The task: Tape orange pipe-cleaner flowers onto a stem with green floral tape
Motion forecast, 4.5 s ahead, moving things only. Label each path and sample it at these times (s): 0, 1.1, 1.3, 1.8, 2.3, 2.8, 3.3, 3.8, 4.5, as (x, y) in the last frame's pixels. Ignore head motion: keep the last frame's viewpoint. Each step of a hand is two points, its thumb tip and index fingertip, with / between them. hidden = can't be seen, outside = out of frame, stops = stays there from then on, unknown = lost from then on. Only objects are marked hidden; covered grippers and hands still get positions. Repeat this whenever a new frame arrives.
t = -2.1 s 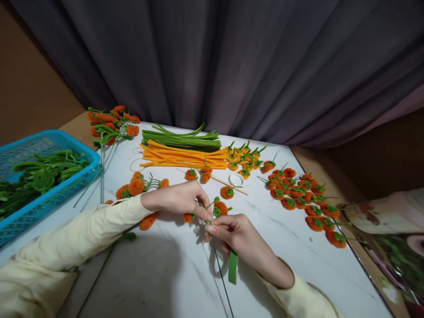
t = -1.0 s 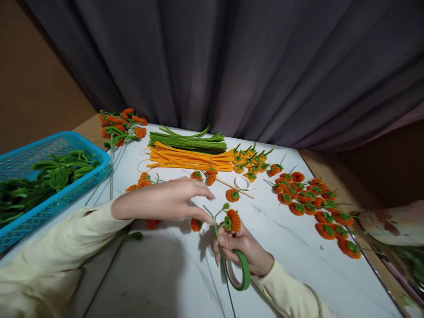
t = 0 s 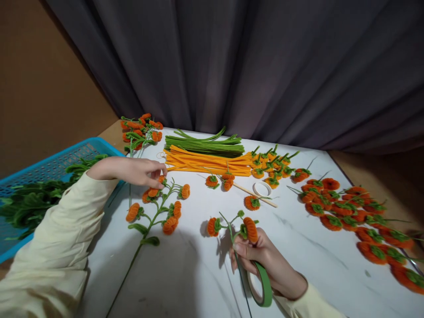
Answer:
green floral tape roll: (259, 284) (259, 282) (259, 282) (259, 283) (258, 282) (259, 282) (259, 282) (259, 282) (259, 274)
left hand: (164, 186)/(164, 181) (173, 185)/(177, 182) (172, 184)/(176, 178) (172, 183)/(176, 180) (175, 180)/(176, 181) (177, 179)/(177, 181) (179, 175)/(181, 178) (181, 179)/(184, 182) (181, 177)/(187, 179)
right hand: (233, 243)/(247, 262) (233, 240)/(241, 257) (234, 241)/(245, 257) (234, 240)/(242, 256) (235, 241)/(243, 256) (235, 240)/(242, 256) (235, 240)/(240, 254) (236, 241)/(243, 258) (238, 238)/(240, 253)

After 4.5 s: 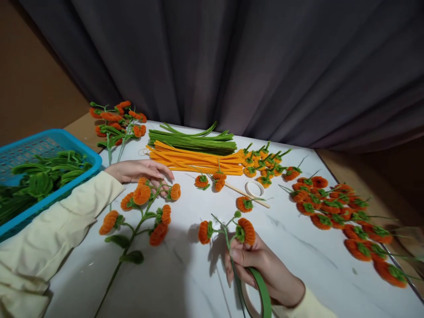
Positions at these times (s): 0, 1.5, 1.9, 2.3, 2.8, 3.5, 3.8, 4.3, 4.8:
two-flower orange sprig on wire stem: (227, 240) (227, 240) (228, 240) (226, 246) (231, 263) (232, 275) (238, 296) (239, 300) (248, 263)
green floral tape roll: (256, 294) (255, 295) (256, 297) (258, 305) outside outside outside outside outside
leafy branch with many orange flowers: (135, 231) (136, 231) (136, 231) (127, 252) stops
small green pipe-cleaner leaf: hidden hidden hidden hidden (221, 239) hidden hidden hidden (265, 262)
left hand: (166, 178)/(173, 180) (169, 172)/(174, 180) (169, 171)/(174, 175) (175, 174)/(177, 171) (233, 253)/(216, 265) (240, 258)/(226, 260) (244, 278)/(237, 287) (248, 287)/(251, 292) (222, 214)/(209, 234)
right hand: (231, 250)/(233, 266) (230, 249)/(235, 267) (229, 250)/(233, 268) (228, 256)/(229, 271) (227, 275)/(233, 298) (231, 283)/(235, 308) (244, 317)/outside outside (241, 268)/(250, 299)

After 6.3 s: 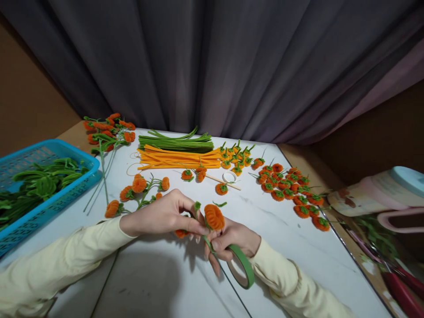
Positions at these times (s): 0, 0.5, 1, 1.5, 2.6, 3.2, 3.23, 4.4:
two-flower orange sprig on wire stem: (205, 235) (202, 238) (200, 226) (199, 232) (216, 235) (214, 240) (214, 240) (214, 246)
green floral tape roll: (240, 266) (235, 272) (227, 272) (227, 262) (243, 272) (244, 278) (243, 277) (235, 275)
small green pipe-cleaner leaf: (219, 204) (219, 204) (219, 204) (219, 204) (219, 204) (224, 200) (223, 199) (222, 236)
left hand: (209, 232)/(201, 239) (196, 231)/(205, 235) (203, 219)/(200, 223) (201, 229)/(197, 232) (213, 201)/(214, 200) (225, 202)/(220, 205) (225, 201)/(219, 203) (220, 242)/(226, 241)
right hand: (214, 248)/(205, 258) (203, 248)/(204, 259) (195, 236)/(202, 253) (201, 243)/(199, 249) (218, 248)/(217, 257) (219, 256)/(216, 262) (218, 255)/(216, 261) (212, 250)/(208, 258)

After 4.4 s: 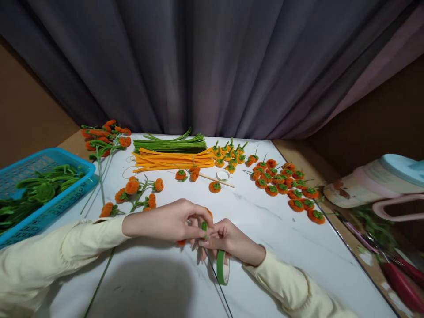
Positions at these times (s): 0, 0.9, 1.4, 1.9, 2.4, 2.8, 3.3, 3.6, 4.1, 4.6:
two-flower orange sprig on wire stem: (202, 240) (199, 247) (203, 249) (200, 249) stops
small green pipe-cleaner leaf: (205, 228) (197, 242) hidden hidden hidden hidden hidden hidden hidden hidden
left hand: (206, 235)/(213, 235) (201, 238)/(201, 246) unknown
right hand: (200, 243)/(198, 252) (198, 252)/(198, 259) (200, 253)/(199, 259) (200, 255)/(196, 258) (201, 255)/(199, 259) (201, 256)/(198, 261) (201, 257)/(197, 259) (202, 259)/(199, 263) (202, 258)/(200, 261) (202, 257)/(198, 259)

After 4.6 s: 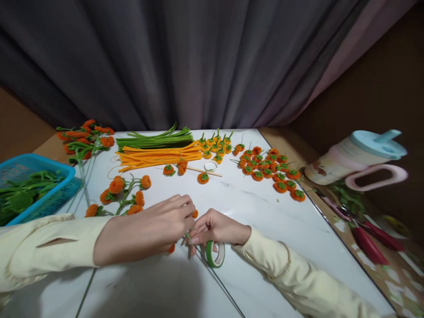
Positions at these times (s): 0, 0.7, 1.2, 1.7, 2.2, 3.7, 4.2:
green floral tape roll: (215, 254) hidden hidden (224, 259) (212, 252) stops
left hand: (179, 228)/(181, 236) (391, 202)/(385, 205) (406, 208)/(396, 210) (395, 222)/(388, 227) (193, 234)/(196, 247) (183, 225)/(180, 232) (182, 227)/(180, 238)

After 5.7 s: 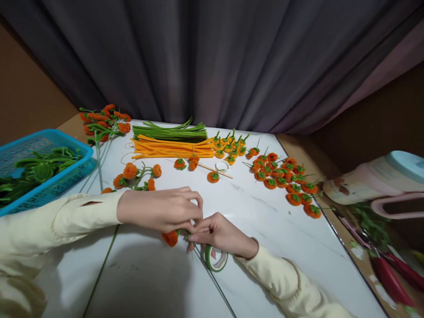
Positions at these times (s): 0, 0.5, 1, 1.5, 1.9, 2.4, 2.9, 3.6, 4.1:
two-flower orange sprig on wire stem: (187, 234) (186, 226) (186, 224) (186, 226) (185, 228) (185, 229) stops
small green pipe-cleaner leaf: hidden (190, 224) (190, 225) (189, 226) (187, 229) (187, 228) (187, 229) (189, 231) (189, 234)
left hand: (190, 222)/(190, 227) (186, 206)/(172, 211) (195, 221)/(190, 224) (197, 219)/(191, 221) (196, 223)/(188, 222) (195, 223)/(189, 224) (195, 223)/(189, 226) (196, 226)/(190, 224) (196, 228)/(189, 228)
right hand: (187, 239)/(187, 247) (189, 235)/(187, 242) (190, 232)/(187, 240) (188, 232)/(188, 244) (185, 235)/(189, 243) (189, 233)/(196, 249) (188, 235)/(193, 242) (186, 235)/(194, 239) (190, 238)/(195, 244)

